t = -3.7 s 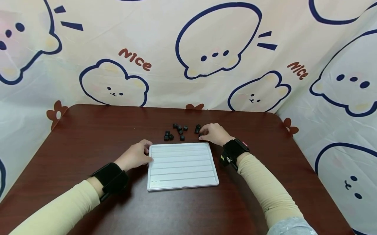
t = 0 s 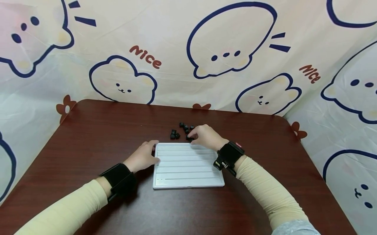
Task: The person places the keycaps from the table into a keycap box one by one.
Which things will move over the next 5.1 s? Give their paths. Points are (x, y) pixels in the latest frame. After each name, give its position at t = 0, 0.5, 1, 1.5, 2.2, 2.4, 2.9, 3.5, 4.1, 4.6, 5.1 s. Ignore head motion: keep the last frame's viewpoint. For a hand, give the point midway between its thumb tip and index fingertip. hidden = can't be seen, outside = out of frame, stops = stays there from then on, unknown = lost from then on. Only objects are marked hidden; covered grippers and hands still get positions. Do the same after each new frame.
black keycap: (191, 140) (187, 140) (181, 140) (174, 143) (166, 146) (164, 147) (162, 146) stops
right hand: (196, 141) (193, 142) (186, 142) (179, 145) (171, 148) (169, 149) (167, 148) stops

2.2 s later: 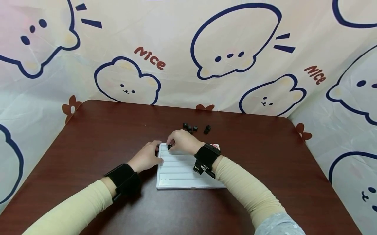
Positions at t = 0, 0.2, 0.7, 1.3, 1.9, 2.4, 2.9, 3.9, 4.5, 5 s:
right hand: (175, 149) (173, 149) (170, 148) (170, 147) (169, 148) (170, 147) (169, 147) (181, 139) (208, 127) (212, 131)

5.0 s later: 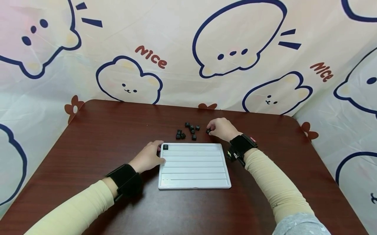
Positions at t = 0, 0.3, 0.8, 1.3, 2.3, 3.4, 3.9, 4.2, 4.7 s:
black keycap: (208, 131) (208, 131) (207, 132) (206, 133) (207, 135) (206, 136) (205, 136) stops
right hand: (215, 131) (214, 131) (214, 133) (213, 133) (214, 135) (212, 136) (212, 137) (212, 137) (210, 139)

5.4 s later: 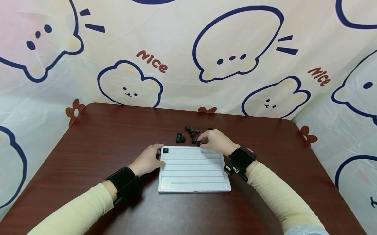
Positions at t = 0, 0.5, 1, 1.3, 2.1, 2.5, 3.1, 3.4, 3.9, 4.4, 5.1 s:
black keycap: (199, 144) (194, 144) (190, 146) (188, 147) (180, 150) (175, 150) (172, 151) stops
right hand: (206, 144) (200, 145) (196, 147) (194, 149) (187, 151) (182, 151) (178, 152) stops

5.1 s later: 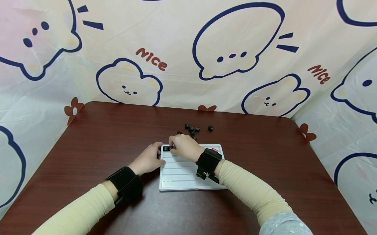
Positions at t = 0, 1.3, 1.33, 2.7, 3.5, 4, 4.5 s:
right hand: (177, 150) (193, 133) (195, 132) (213, 127) (210, 131) stops

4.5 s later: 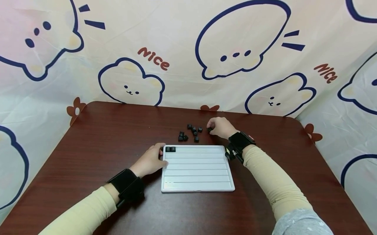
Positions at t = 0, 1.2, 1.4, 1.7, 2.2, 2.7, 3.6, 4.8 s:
black keycap: (210, 130) (208, 134) (208, 134) (206, 135) (202, 138) (198, 140) (192, 144) (187, 147)
right hand: (215, 130) (213, 134) (212, 135) (210, 136) (207, 140) (204, 142) (198, 146) (192, 149)

